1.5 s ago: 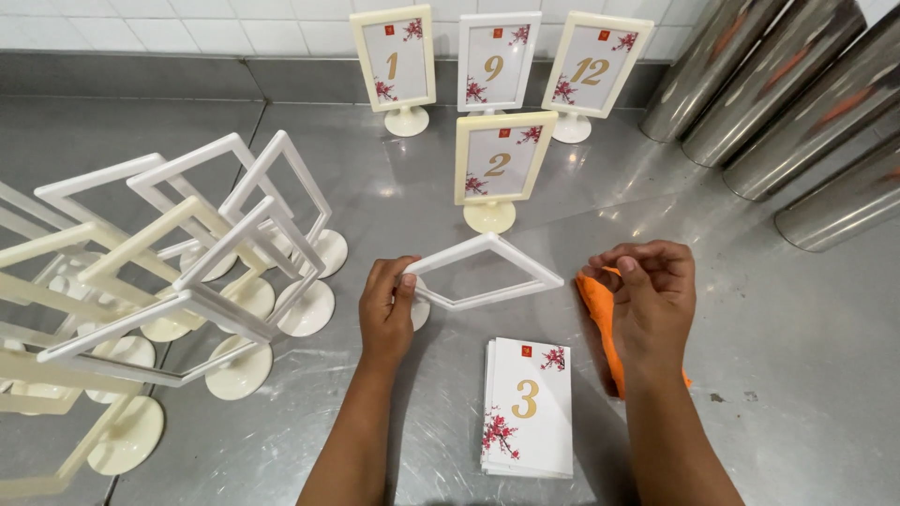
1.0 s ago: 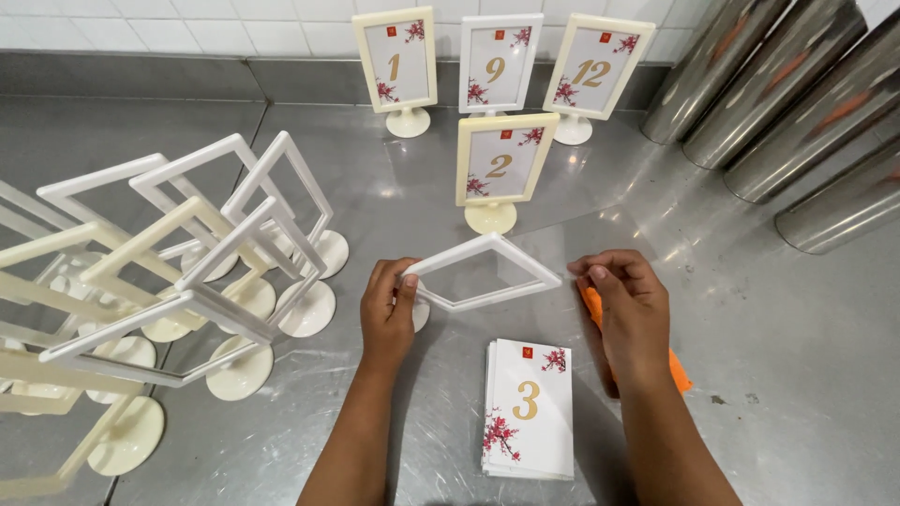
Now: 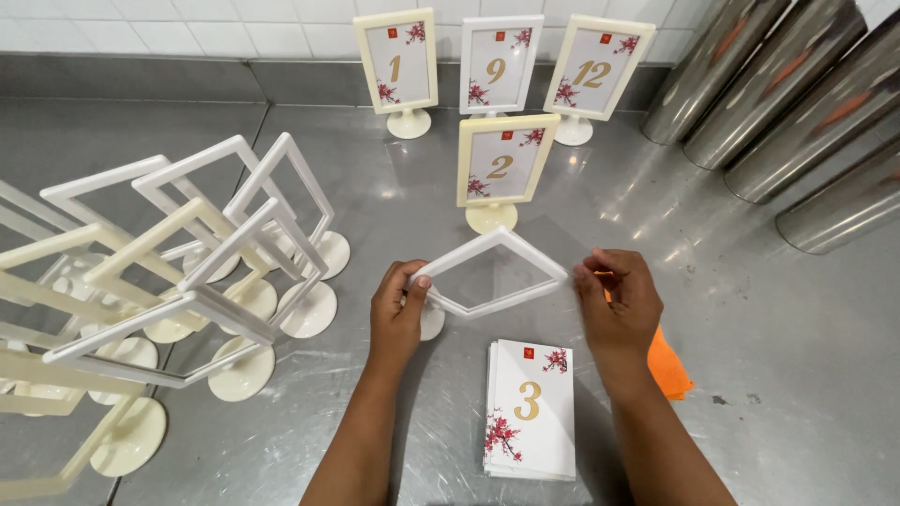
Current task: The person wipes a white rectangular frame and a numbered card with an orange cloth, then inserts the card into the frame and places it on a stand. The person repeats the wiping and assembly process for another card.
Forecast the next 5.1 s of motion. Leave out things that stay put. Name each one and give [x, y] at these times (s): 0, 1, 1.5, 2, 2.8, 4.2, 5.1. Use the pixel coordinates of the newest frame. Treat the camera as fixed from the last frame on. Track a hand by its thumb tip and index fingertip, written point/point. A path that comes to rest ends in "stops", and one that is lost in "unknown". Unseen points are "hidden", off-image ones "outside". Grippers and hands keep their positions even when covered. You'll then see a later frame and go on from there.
white frame stand: [488, 273] [510, 264] [507, 266] [497, 244] [536, 200] stops
number 3 card: [532, 409] [532, 409] [532, 409] [532, 409] [532, 409] [539, 337] [533, 319]
orange cloth: [665, 363] [665, 363] [665, 363] [665, 363] [665, 363] [665, 363] [509, 310]
left hand: [424, 275]/[432, 267] [470, 279]/[469, 277] [467, 289]/[467, 287] [469, 290]/[450, 269] [501, 279]/[485, 236] [503, 302]/[569, 318] [482, 297]/[545, 296]
right hand: [577, 266]/[595, 256] [528, 276]/[531, 268] [524, 286]/[524, 277] [530, 316]/[539, 274] [533, 247]/[574, 196] [576, 311]/[588, 273] [537, 343]/[498, 326]

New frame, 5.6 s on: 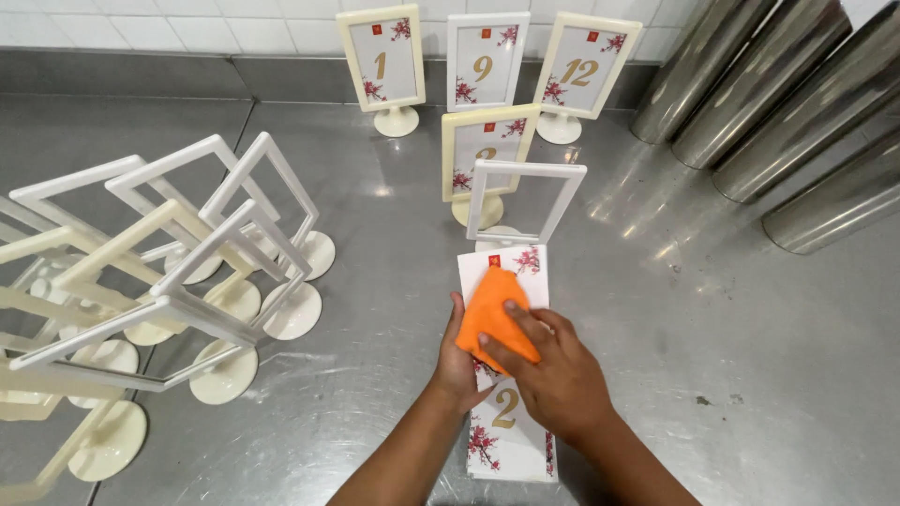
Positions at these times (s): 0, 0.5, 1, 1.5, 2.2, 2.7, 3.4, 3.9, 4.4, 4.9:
number 3 card: [505, 312] [505, 313] [493, 310] [487, 303] [482, 301] [486, 301] [503, 311] [513, 320] [486, 307] [481, 319]
orange cloth: [496, 318] [484, 342] [469, 347] [472, 344] [522, 301] [526, 300] [488, 332] [592, 282] [602, 321] [602, 321]
left hand: [452, 291]/[519, 300] [453, 293]/[529, 293] [441, 296]/[517, 286] [433, 290]/[510, 280] [434, 286]/[496, 267] [438, 286]/[500, 269] [450, 299]/[522, 306] [469, 295]/[534, 292] [472, 303]/[502, 286] [485, 307]/[472, 279]
right hand: [526, 354]/[485, 341] [511, 365]/[477, 356] [506, 376]/[463, 368] [511, 372]/[466, 362] [551, 340]/[520, 308] [557, 341]/[522, 311] [519, 363]/[488, 349] [604, 315]/[591, 277] [538, 348]/[540, 333] [512, 380]/[518, 375]

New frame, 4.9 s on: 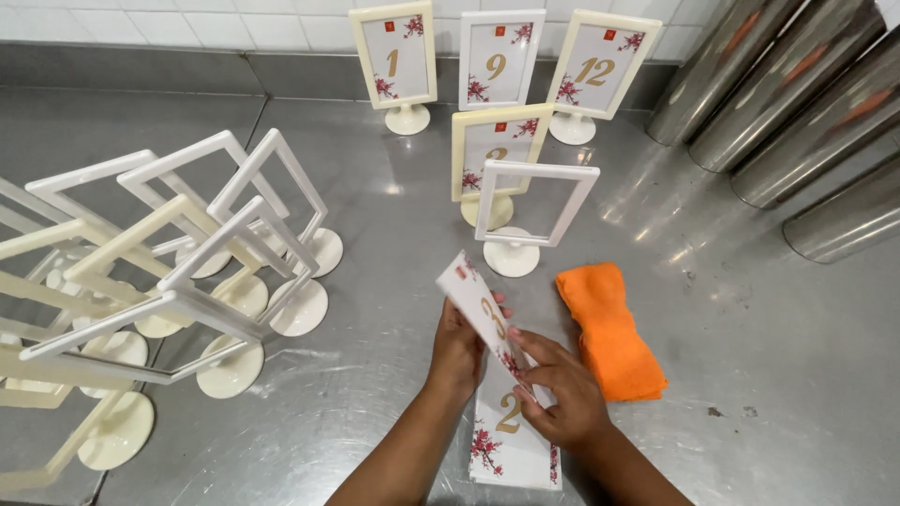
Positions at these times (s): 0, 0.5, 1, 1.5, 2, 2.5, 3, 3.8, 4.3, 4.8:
number 3 card: [488, 322] [501, 308] [501, 306] [525, 318] [542, 322] [529, 317] [504, 307] [493, 300] [487, 297] [515, 314]
orange cloth: [610, 332] [610, 332] [591, 309] [515, 311] [522, 311] [509, 325] [489, 337] [533, 306] [525, 312] [538, 302]
left hand: [492, 309]/[480, 281] [449, 297]/[510, 293] [455, 294]/[519, 283] [478, 308]/[533, 301] [495, 320]/[544, 321] [484, 312]/[536, 315] [456, 301]/[515, 306] [448, 291]/[510, 274] [445, 290]/[507, 273] [473, 303]/[531, 294]
right hand: [517, 386]/[524, 380] [491, 391]/[493, 347] [591, 328]/[595, 297] [544, 348]/[508, 326] [556, 342]/[519, 324] [549, 358]/[508, 336] [522, 368]/[485, 354] [567, 344]/[532, 312] [562, 349]/[525, 322] [564, 348]/[538, 310]

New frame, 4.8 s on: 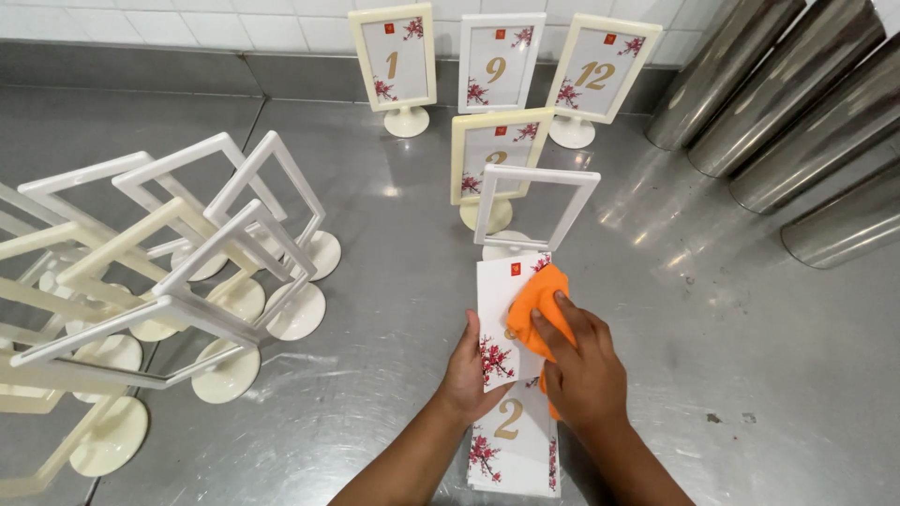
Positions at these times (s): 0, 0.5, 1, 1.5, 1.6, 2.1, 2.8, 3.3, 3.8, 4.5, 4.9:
white frame stand: [533, 208] [533, 208] [533, 208] [533, 208] [533, 208] [533, 208] [533, 208] [533, 208] [533, 208] [504, 266] [519, 283]
number 3 card: [515, 319] [520, 321] [526, 326] [511, 317] [511, 316] [486, 302] [539, 340] [578, 336] stops
orange cloth: [540, 309] [548, 305] [557, 301] [514, 317] [539, 306] [540, 309] [645, 372] stops
left hand: [472, 308]/[531, 299] [472, 309]/[523, 306] [481, 314]/[538, 314] [463, 303]/[524, 300] [465, 303]/[530, 293] [472, 307]/[498, 288] [522, 343]/[527, 338] [480, 307]/[481, 287] [492, 252]/[469, 210] [442, 279]/[441, 263] [454, 289]/[457, 278]
right hand: [564, 354]/[537, 315] [572, 348]/[546, 312] [577, 347]/[555, 305] [545, 356]/[514, 324] [563, 351]/[537, 311] [570, 350]/[539, 317] [585, 321]/[588, 282] [618, 305]/[647, 273] [553, 249]/[580, 202] [517, 302]/[533, 259] [540, 277]/[559, 252]

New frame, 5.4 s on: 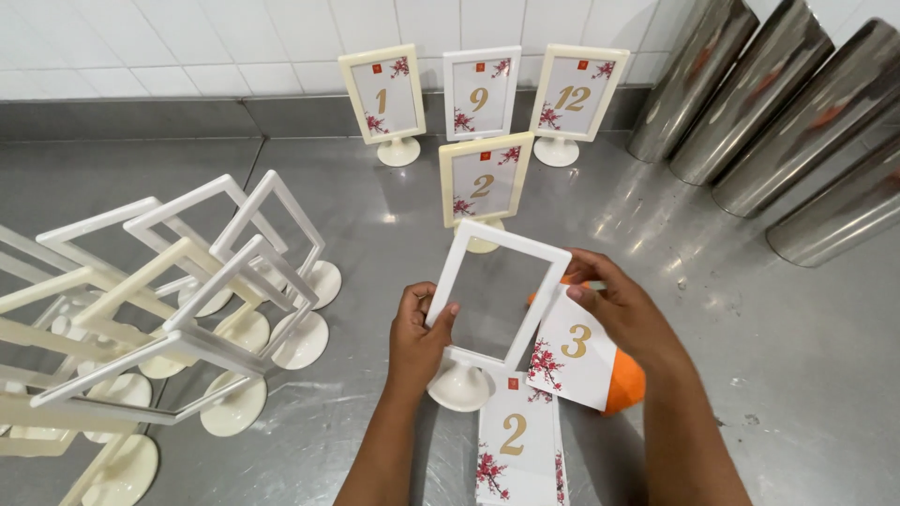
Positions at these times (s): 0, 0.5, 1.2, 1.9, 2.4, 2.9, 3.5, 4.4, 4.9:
white frame stand: [494, 295] [481, 298] [499, 322] [508, 324] [498, 287] [493, 284] [489, 267] [507, 226] [507, 226]
number 3 card: [575, 346] [596, 295] [614, 235] [561, 270] [510, 262] [495, 277] [490, 270] [506, 229] [506, 229]
left hand: [455, 309]/[441, 296] [444, 303]/[432, 295] [464, 320]/[456, 314] [470, 326]/[461, 312] [456, 303]/[445, 289] [461, 301]/[464, 291] [450, 291]/[449, 280] [508, 361]/[490, 333] [508, 354]/[501, 346]
right hand: [569, 292]/[569, 256] [635, 277]/[643, 257] [665, 244]/[683, 233] [605, 264]/[624, 233] [516, 304]/[519, 270] [519, 297]/[520, 275] [528, 291]/[531, 286] [537, 379]/[535, 335] [551, 342]/[539, 318]

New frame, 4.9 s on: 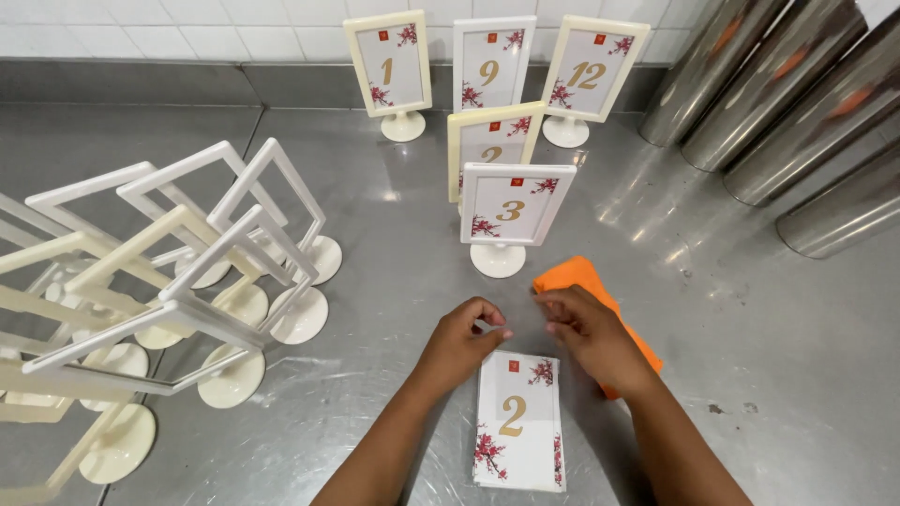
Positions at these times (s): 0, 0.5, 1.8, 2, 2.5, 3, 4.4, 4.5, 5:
orange cloth: [579, 285] [579, 285] [556, 276] [484, 306] [477, 316] [472, 321] [513, 293] [479, 319] [533, 287]
clear plastic sheet: [517, 326] [507, 339] [494, 317] [491, 313] [479, 308] [479, 305] [478, 314] [485, 311] [488, 319]
left hand: [508, 335]/[501, 327] [480, 292]/[548, 294] [455, 292]/[509, 271] [449, 286]/[518, 285] [436, 285]/[495, 264] [438, 282]/[493, 263] [431, 281]/[493, 264] [440, 286]/[506, 270] [447, 285]/[514, 280]
right hand: [552, 324]/[541, 300] [539, 302]/[536, 268] [574, 317]/[562, 281] [510, 345]/[474, 323] [510, 347]/[467, 335] [510, 354]/[467, 338] [535, 329]/[506, 298] [504, 347]/[467, 335] [547, 324]/[527, 290]

